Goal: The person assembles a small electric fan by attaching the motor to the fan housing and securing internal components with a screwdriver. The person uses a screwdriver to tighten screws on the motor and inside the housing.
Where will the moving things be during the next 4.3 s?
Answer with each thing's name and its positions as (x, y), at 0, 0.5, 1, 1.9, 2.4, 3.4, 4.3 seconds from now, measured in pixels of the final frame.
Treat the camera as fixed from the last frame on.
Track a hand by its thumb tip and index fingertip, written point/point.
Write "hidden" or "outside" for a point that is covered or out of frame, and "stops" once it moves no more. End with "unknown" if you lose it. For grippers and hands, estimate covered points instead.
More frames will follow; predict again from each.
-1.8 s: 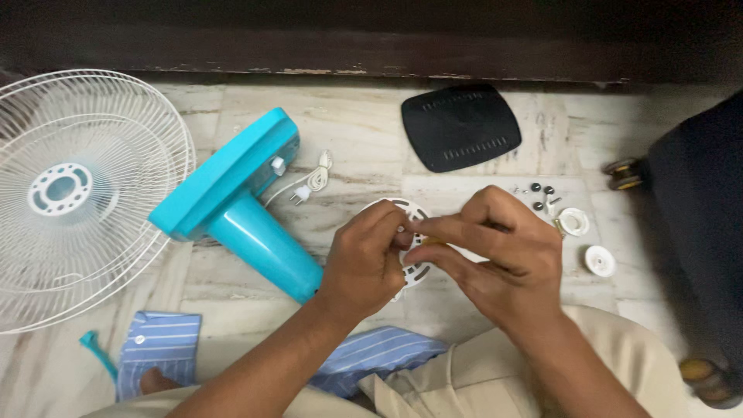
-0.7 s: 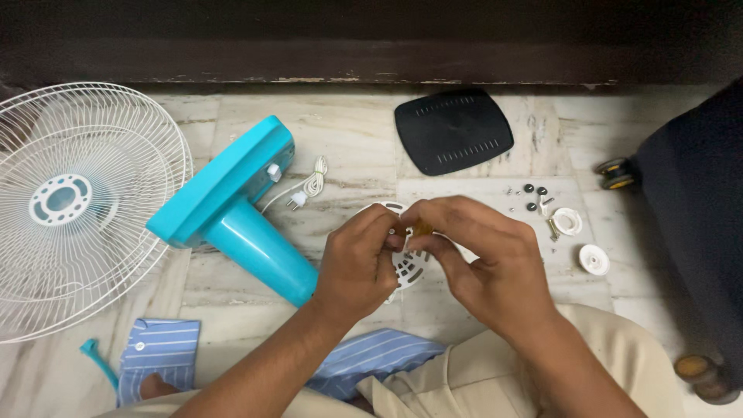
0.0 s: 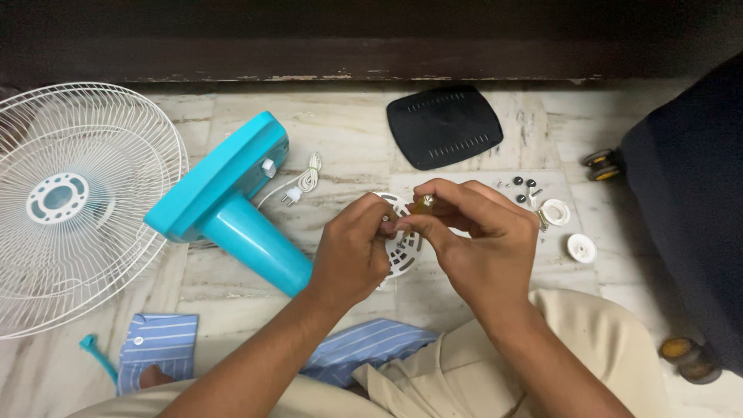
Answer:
yellow-handled screwdriver: (418, 209) (430, 225) hidden hidden hidden hidden (517, 205)
left hand: (376, 231)/(388, 223) (394, 226)/(394, 231) (364, 265)/(354, 216) (391, 350)/(386, 320) (404, 372)/(399, 342) (394, 334)/(385, 314) (378, 280)/(341, 198)
right hand: (407, 215)/(419, 187) (425, 215)/(445, 182) (565, 186)/(563, 191) (558, 256)/(562, 272) (537, 220)/(533, 239) (548, 237)/(566, 239) (475, 188)/(476, 182)

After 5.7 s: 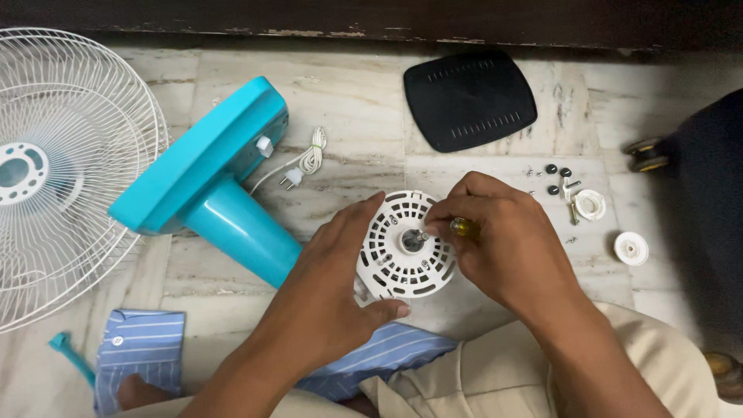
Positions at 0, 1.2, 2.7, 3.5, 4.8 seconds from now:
yellow-handled screwdriver: (463, 229) (468, 219) (491, 207) (466, 229) (449, 223)
small metal screw: (424, 235) (424, 232) (439, 220) (423, 230) hidden
right hand: (439, 236)/(428, 220) (432, 229)/(433, 214) (449, 206)/(450, 197) (465, 238)/(426, 220) (448, 242)/(433, 221)

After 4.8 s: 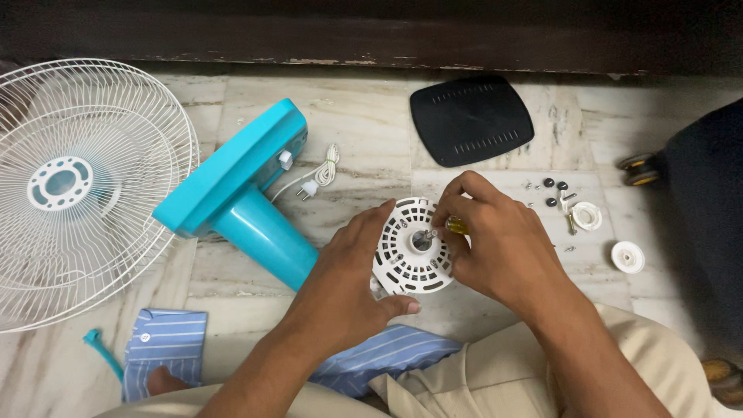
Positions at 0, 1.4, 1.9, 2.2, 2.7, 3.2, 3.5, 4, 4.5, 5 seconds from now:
yellow-handled screwdriver: (456, 226) (461, 188) (457, 186) (454, 188) (448, 196) (448, 196) (451, 188) stops
left hand: (417, 311)/(393, 198) (437, 233)/(430, 220) (431, 232)/(428, 218) (432, 230)/(431, 216) (431, 229)/(430, 213) stops
right hand: (456, 244)/(441, 225) (464, 182)/(471, 145) (460, 184)/(460, 149) (460, 186)/(453, 148) (453, 195)/(441, 166) (433, 213)/(434, 163) (441, 200)/(437, 151) (435, 206)/(438, 152) (454, 190)/(449, 149) (438, 200)/(439, 151)

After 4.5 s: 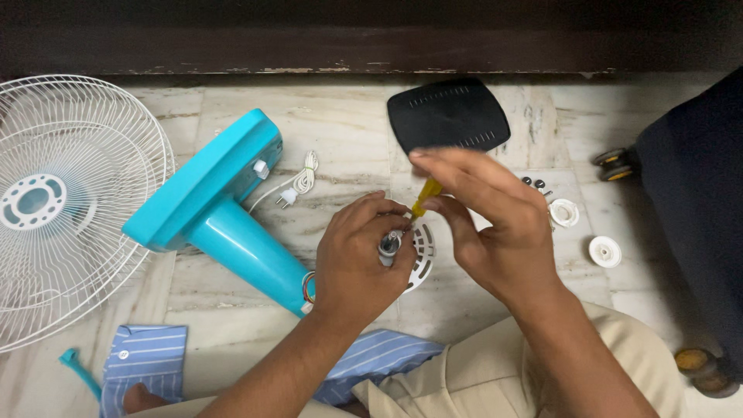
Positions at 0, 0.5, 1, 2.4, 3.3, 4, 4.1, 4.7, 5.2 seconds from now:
left hand: (406, 239)/(406, 225) (410, 240)/(407, 219) (427, 258)/(404, 195) (426, 254)/(408, 203) stops
right hand: (427, 202)/(417, 161) (412, 211)/(410, 162) (415, 210)/(409, 157) (415, 207)/(407, 168) (422, 198)/(417, 154) (413, 201)/(415, 163) (413, 201)/(412, 164) (421, 191)/(417, 170) (418, 192)/(439, 155)

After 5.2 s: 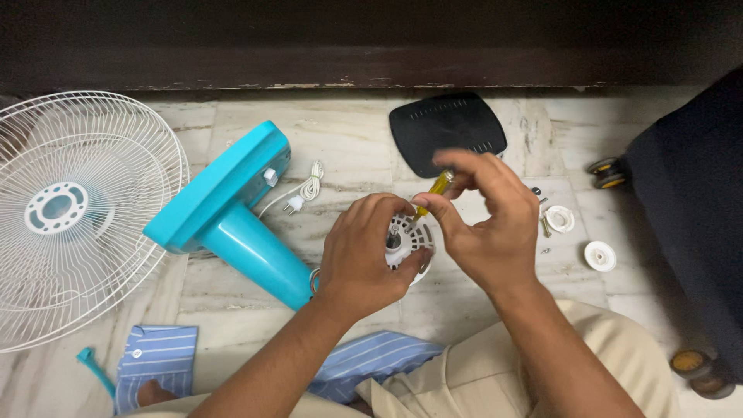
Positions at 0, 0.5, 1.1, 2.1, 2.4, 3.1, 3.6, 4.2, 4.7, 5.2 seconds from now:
yellow-handled screwdriver: (431, 196) (421, 200) (429, 200) (503, 281) (513, 311) (471, 287) (452, 284) stops
white fan motor: (397, 244) (398, 245) (397, 243) (391, 254) (379, 259) (388, 269) (395, 266) stops
left hand: (424, 256)/(408, 213) (424, 255)/(408, 211) (423, 256)/(407, 210) (423, 271)/(407, 216) (407, 272)/(395, 213) (384, 343)/(358, 245) (408, 333)/(381, 241) (410, 333)/(380, 238) (410, 332)/(378, 238) (410, 330)/(375, 237)
right hand: (417, 196)/(435, 162) (416, 206)/(407, 166) (420, 197)/(422, 167) (472, 235)/(493, 190) (482, 260)/(504, 215) (448, 252)/(469, 210) (431, 260)/(441, 217) (444, 260)/(434, 236) (442, 259)/(433, 235) (432, 261)/(426, 234)

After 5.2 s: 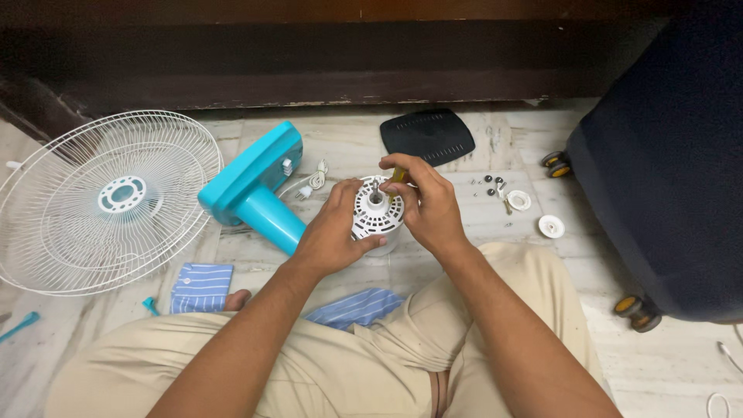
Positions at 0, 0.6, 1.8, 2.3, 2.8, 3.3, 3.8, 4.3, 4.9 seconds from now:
yellow-handled screwdriver: (396, 181) (393, 181) hidden (429, 237) (429, 237) (429, 237) (429, 237) (429, 237) hidden
turquoise fan base with stand: (254, 197) (254, 197) (254, 197) (255, 192) (256, 196) (252, 181) (253, 164) stops
left hand: (385, 245)/(359, 181) (384, 243)/(359, 179) (305, 171)/(285, 174) (307, 193)/(262, 205) (320, 208)/(298, 206) (320, 217)/(291, 193) (301, 187)/(258, 182) (275, 177)/(268, 176) (279, 175)/(278, 179)
right hand: (393, 183)/(385, 160) (391, 182)/(384, 159) (436, 225)/(437, 221) (407, 174)/(418, 184) (381, 187)/(375, 203) (399, 183)/(388, 213) (391, 188)/(400, 207) (376, 202)/(404, 167) (366, 253)/(387, 173)

